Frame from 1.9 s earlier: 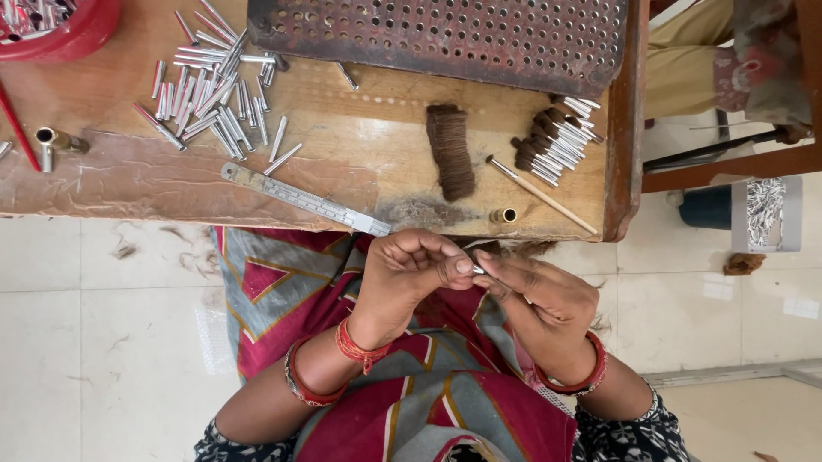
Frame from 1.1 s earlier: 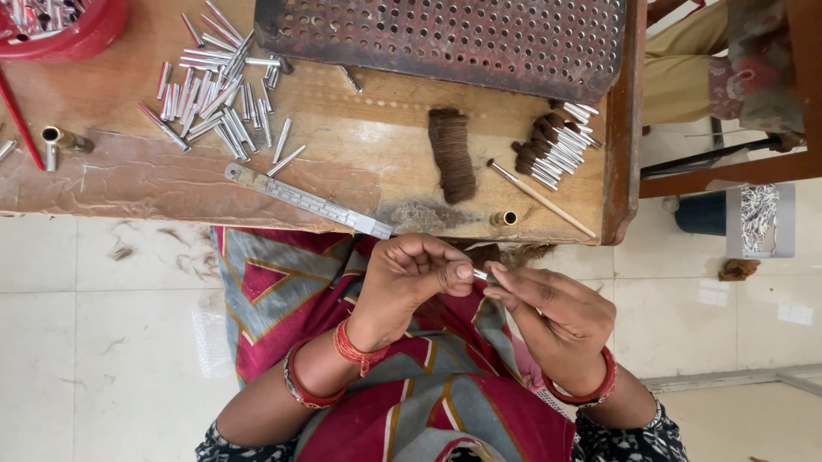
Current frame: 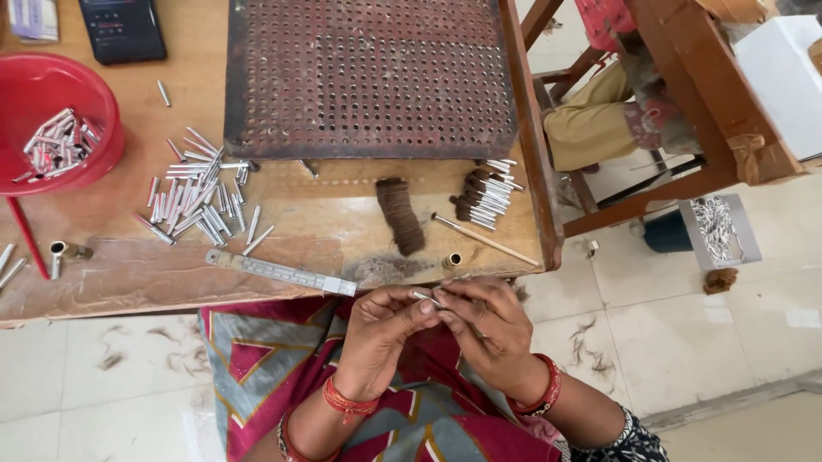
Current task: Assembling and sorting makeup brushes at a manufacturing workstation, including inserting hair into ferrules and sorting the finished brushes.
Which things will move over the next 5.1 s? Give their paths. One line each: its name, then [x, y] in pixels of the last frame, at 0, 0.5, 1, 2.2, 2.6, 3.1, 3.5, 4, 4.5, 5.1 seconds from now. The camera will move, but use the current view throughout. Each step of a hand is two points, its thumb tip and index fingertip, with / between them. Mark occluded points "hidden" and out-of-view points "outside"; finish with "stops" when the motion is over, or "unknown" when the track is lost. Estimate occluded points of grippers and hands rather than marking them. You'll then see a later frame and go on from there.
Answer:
silver ferrule with brown bristles: [429, 299] [393, 272] [395, 271] [423, 285] [424, 289] [423, 294] [402, 294] [363, 296] [372, 292] [510, 184]
wooden-handled makeup brush: [485, 240] [483, 257] [469, 303] [489, 240] stops
steel ruler: [281, 272] [281, 272] [281, 272] [281, 272] [281, 272] [281, 272] [281, 272] [277, 272] [289, 264] [309, 269]
left hand: [421, 306]/[422, 292] [381, 274]/[385, 266] [388, 274]/[391, 263] [425, 295]/[415, 284] [424, 304]/[420, 290] [424, 308]/[413, 290] [372, 320]/[363, 309] [316, 306]/[313, 282] [326, 302]/[329, 278] [354, 294]/[345, 276]
right hand: [446, 307]/[445, 287] [480, 270]/[474, 254] [468, 307]/[457, 292] [429, 291]/[427, 279] [430, 289]/[432, 284] [426, 299]/[429, 285] [408, 304]/[408, 292] [380, 306]/[371, 293] [387, 303]/[377, 289] [512, 192]/[510, 182]

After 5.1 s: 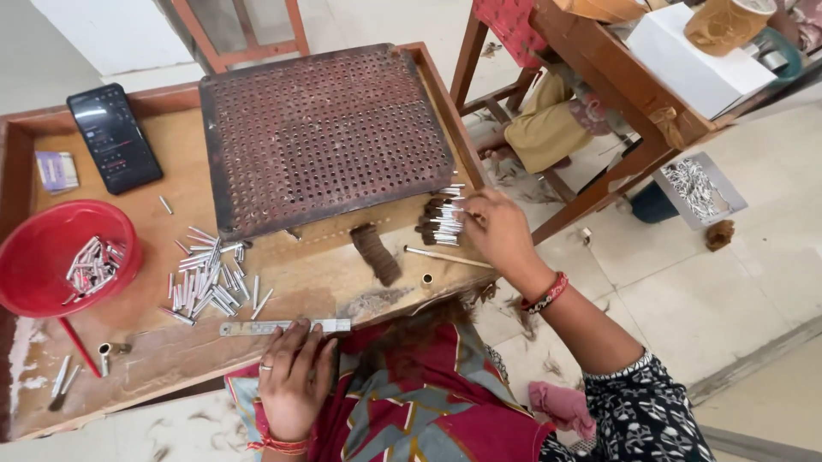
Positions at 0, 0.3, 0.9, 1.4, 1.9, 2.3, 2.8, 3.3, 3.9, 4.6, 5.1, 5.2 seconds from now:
silver ferrule with brown bristles: [459, 208] [448, 172] hidden hidden hidden hidden hidden hidden hidden hidden hidden hidden
perforated metal tray: [324, 135] [324, 135] [324, 135] [324, 135] [326, 136] [323, 142] [317, 149] [314, 150] [324, 142] [331, 139] [323, 138] [322, 138]
bunch of bristled silver ferrules: [441, 219] [441, 219] [441, 219] [447, 226] [444, 213] [443, 218] [446, 216] [440, 194] [255, 181] [262, 185] stops
silver ferrule with brown bristles: hidden hidden hidden hidden hidden hidden hidden hidden hidden [305, 170] [315, 136] [315, 136]
left hand: [330, 343]/[318, 327] [327, 342]/[314, 325] [323, 334]/[311, 316] [283, 276]/[279, 263] [214, 181]/[222, 177] [211, 178]/[222, 179] [206, 188]/[223, 183] [195, 194]/[217, 181] [206, 188]/[227, 170] [220, 186]/[238, 168] stops
right hand: [461, 215]/[458, 206] [454, 173]/[453, 165] [461, 216]/[471, 195] [456, 261]/[466, 217] [464, 224]/[465, 211] [462, 225]/[463, 216] [461, 236]/[462, 217] [446, 217]/[442, 196] [272, 199]/[289, 183] [310, 170]/[309, 169] [314, 135]/[315, 134] [313, 130]/[313, 128]

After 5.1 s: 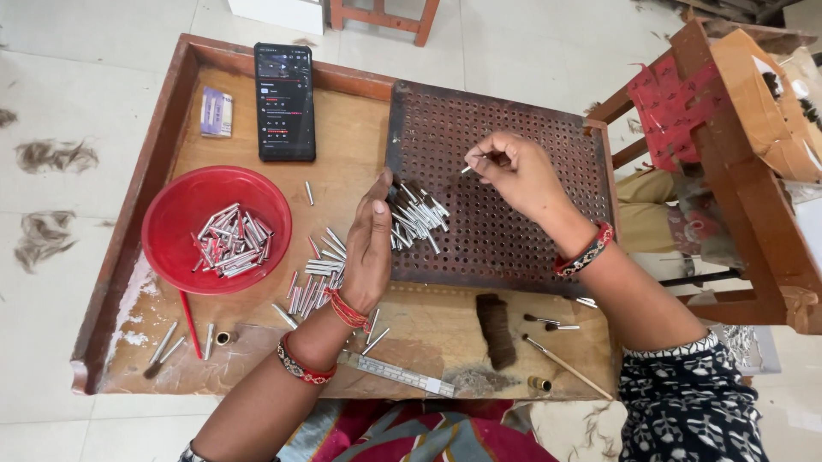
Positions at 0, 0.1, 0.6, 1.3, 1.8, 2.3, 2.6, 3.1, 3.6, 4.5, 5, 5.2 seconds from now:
silver ferrule with brown bristles: hidden hidden hidden [432, 193] [461, 176] [464, 174] [456, 177] hidden hidden hidden hidden hidden
silver ferrule with brown bristles: hidden hidden hidden hidden hidden hidden hidden [446, 200] [459, 164] [435, 173] hidden hidden
right hand: [472, 165]/[472, 163] [473, 159]/[472, 156] [465, 159]/[470, 147] [441, 190]/[454, 186] [464, 174]/[460, 168] [465, 168]/[467, 156] [458, 171]/[473, 172] [457, 207]/[459, 198] [462, 157]/[463, 152] [442, 173]/[471, 175] [459, 191]/[461, 184] [463, 170]/[463, 166]

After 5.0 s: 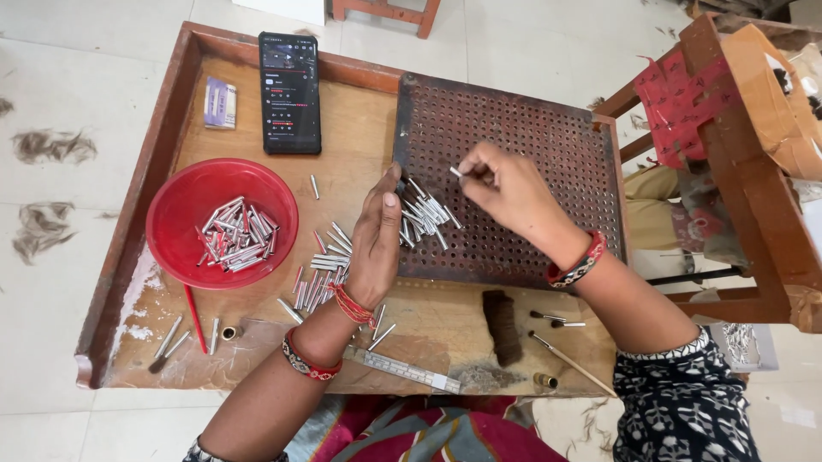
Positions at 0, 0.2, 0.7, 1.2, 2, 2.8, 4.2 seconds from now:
silver ferrule with brown bristles: hidden hidden hidden [454, 215] [459, 156] hidden hidden
silver ferrule with brown bristles: hidden hidden hidden hidden hidden [443, 205] [441, 165]
right hand: [464, 186]/[466, 179] [469, 165]/[469, 161] [463, 166]/[469, 162] [455, 205]/[472, 203] [459, 152]/[463, 144] [448, 202]/[462, 199] [446, 164]/[470, 166]

